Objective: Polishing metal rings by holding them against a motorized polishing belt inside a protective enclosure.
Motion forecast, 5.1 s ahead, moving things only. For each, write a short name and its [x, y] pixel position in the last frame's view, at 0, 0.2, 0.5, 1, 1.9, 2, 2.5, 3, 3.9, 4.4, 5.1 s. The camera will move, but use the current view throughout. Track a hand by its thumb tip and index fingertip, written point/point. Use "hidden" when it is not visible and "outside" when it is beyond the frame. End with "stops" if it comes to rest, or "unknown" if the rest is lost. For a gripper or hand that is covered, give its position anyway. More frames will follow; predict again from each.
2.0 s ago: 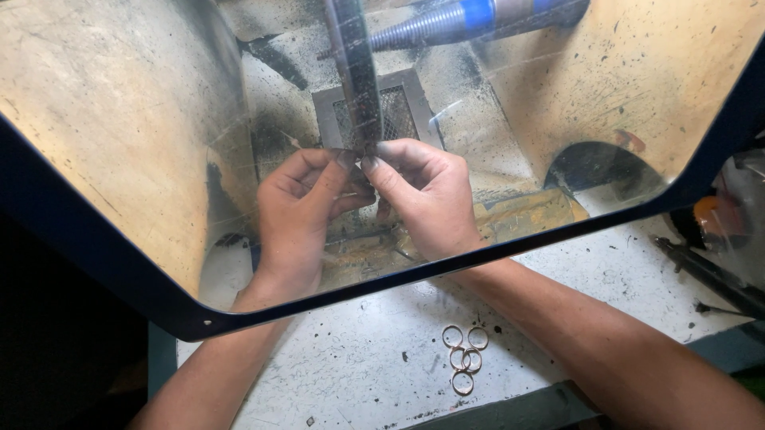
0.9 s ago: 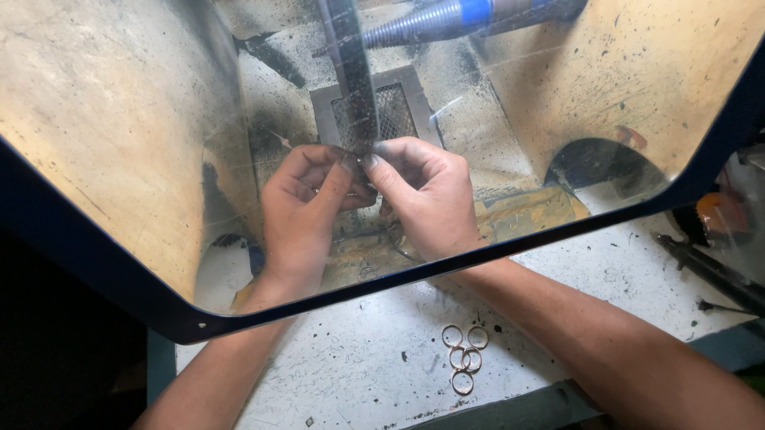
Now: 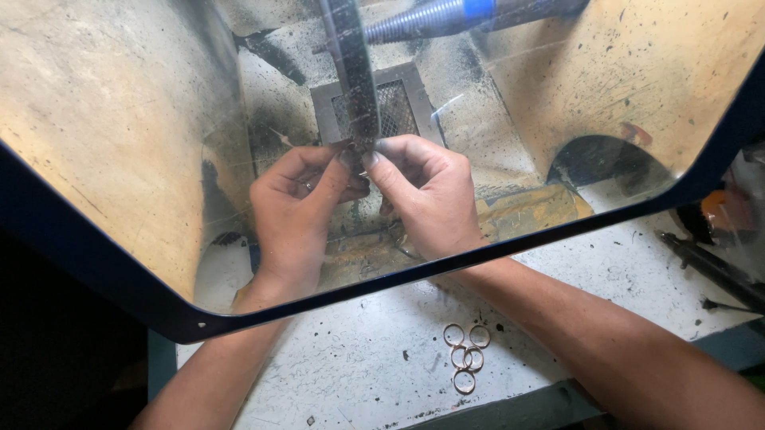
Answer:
left hand: [349, 157]/[350, 153] [352, 151]/[353, 150] [353, 149]/[352, 146] [351, 150]/[350, 146] [360, 143]/[349, 132] [353, 142]/[347, 129] [348, 143]/[342, 128] [345, 152]/[341, 147] [352, 152]/[345, 138] [349, 153]/[344, 157] [349, 152]/[340, 155]
right hand: [367, 155]/[359, 152] [371, 150]/[360, 148] [370, 144]/[361, 140] [359, 154]/[357, 141] [366, 149]/[361, 137] [365, 151]/[359, 134] [363, 160]/[357, 138] [360, 157]/[355, 142] [361, 160]/[356, 148] [365, 153]/[354, 145] [359, 164]/[352, 152]

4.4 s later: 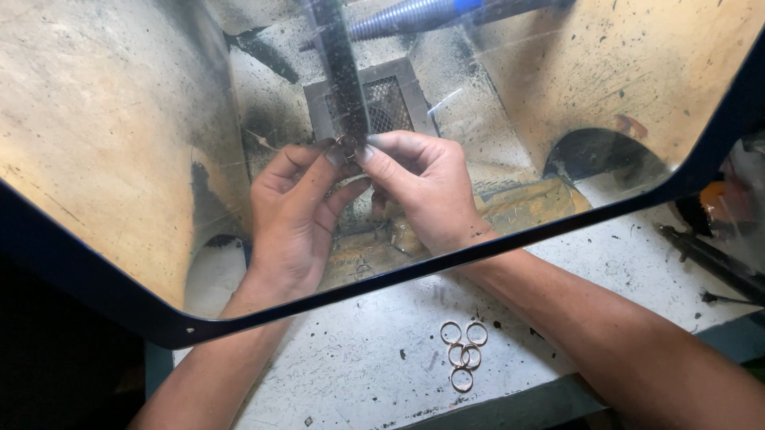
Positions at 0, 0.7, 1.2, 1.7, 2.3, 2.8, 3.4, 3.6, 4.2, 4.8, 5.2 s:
left hand: [340, 153]/[336, 157] [340, 152]/[331, 155] [337, 161]/[332, 142] stops

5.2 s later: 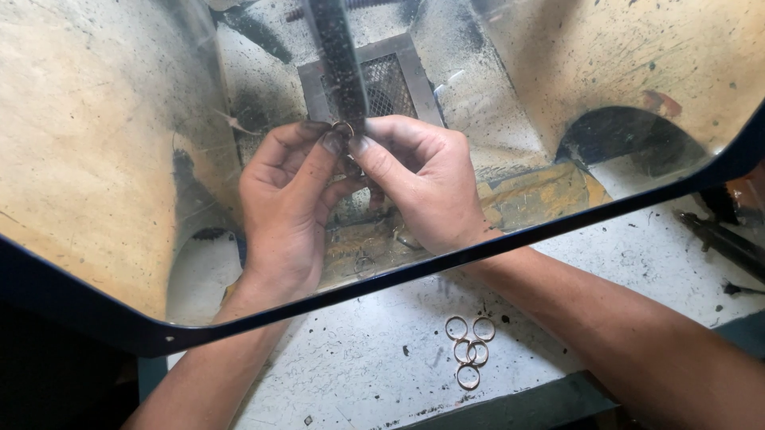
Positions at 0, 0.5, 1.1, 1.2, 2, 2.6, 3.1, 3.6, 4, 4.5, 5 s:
left hand: [333, 143]/[326, 132] [331, 142]/[324, 133] [332, 145]/[325, 134] [333, 145]/[326, 130] [336, 147]/[326, 134] [339, 144]/[327, 134] [337, 145]/[327, 134] [336, 135]/[333, 134] [340, 135]/[336, 129] [338, 146]/[314, 115] [349, 160]/[323, 136]
right hand: [353, 144]/[341, 135] [353, 144]/[341, 136] [354, 142]/[343, 139] [356, 141]/[343, 138] [360, 135]/[348, 143] [361, 134]/[352, 146] [360, 138]/[347, 140] [350, 124]/[340, 128] [353, 124]/[343, 130] [346, 148]/[332, 136] [360, 148]/[349, 135]

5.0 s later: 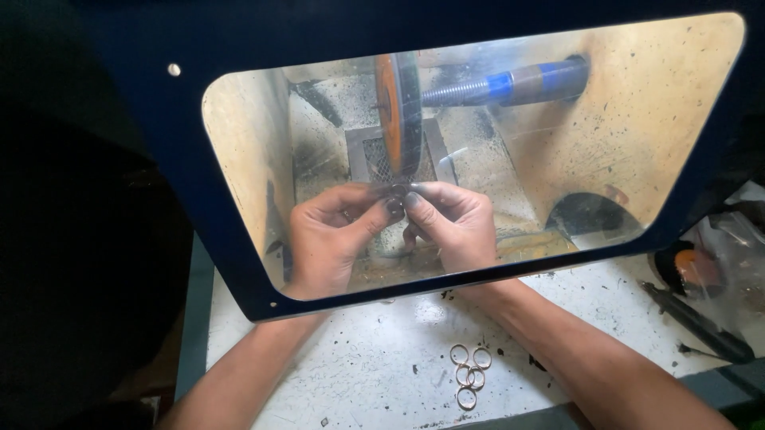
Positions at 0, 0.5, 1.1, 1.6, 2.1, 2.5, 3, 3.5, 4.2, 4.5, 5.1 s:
left hand: [399, 205]/[381, 186] [403, 185]/[395, 184] [400, 186]/[385, 175] [388, 194]/[378, 197] [391, 181]/[384, 180] [389, 195]/[382, 195] [395, 188]/[386, 174] [393, 184]/[387, 179] [395, 186]/[387, 180] [385, 196]/[380, 185] [384, 200]/[383, 178]
right hand: [408, 198]/[398, 188] [406, 184]/[400, 175] [406, 187]/[403, 174] [411, 194]/[400, 185] [403, 183]/[393, 175] [411, 191]/[399, 183] [397, 198]/[391, 184] [409, 186]/[396, 182] [408, 186]/[396, 177] [406, 199]/[398, 188] [403, 200]/[393, 192]

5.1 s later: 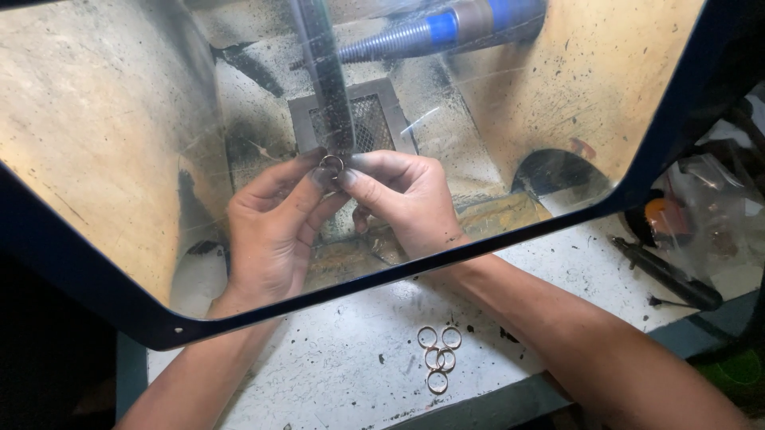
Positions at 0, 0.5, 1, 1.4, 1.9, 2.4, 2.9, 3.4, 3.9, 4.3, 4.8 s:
thin metal ring: [331, 166] [333, 162] [346, 168] [342, 162] [334, 167] [331, 159] [342, 161] [337, 166] [332, 163] [340, 163] [304, 162]
left hand: [321, 181]/[318, 155] [327, 174]/[316, 153] [346, 185]/[335, 172] [335, 166]/[325, 152] [318, 178]/[320, 170] [327, 166]/[314, 140] [328, 171]/[322, 170] [325, 177]/[323, 179] [330, 177]/[319, 142] [333, 168]/[322, 168] [305, 169]/[293, 149]
right hand: [342, 179]/[333, 169] [340, 171]/[333, 161] [351, 164]/[350, 170] [346, 165]/[343, 153] [344, 178]/[337, 171] [340, 177]/[336, 154] [351, 163]/[340, 159] [351, 171]/[342, 167] [342, 176]/[334, 162] [349, 162]/[341, 163] [354, 196]/[350, 164]

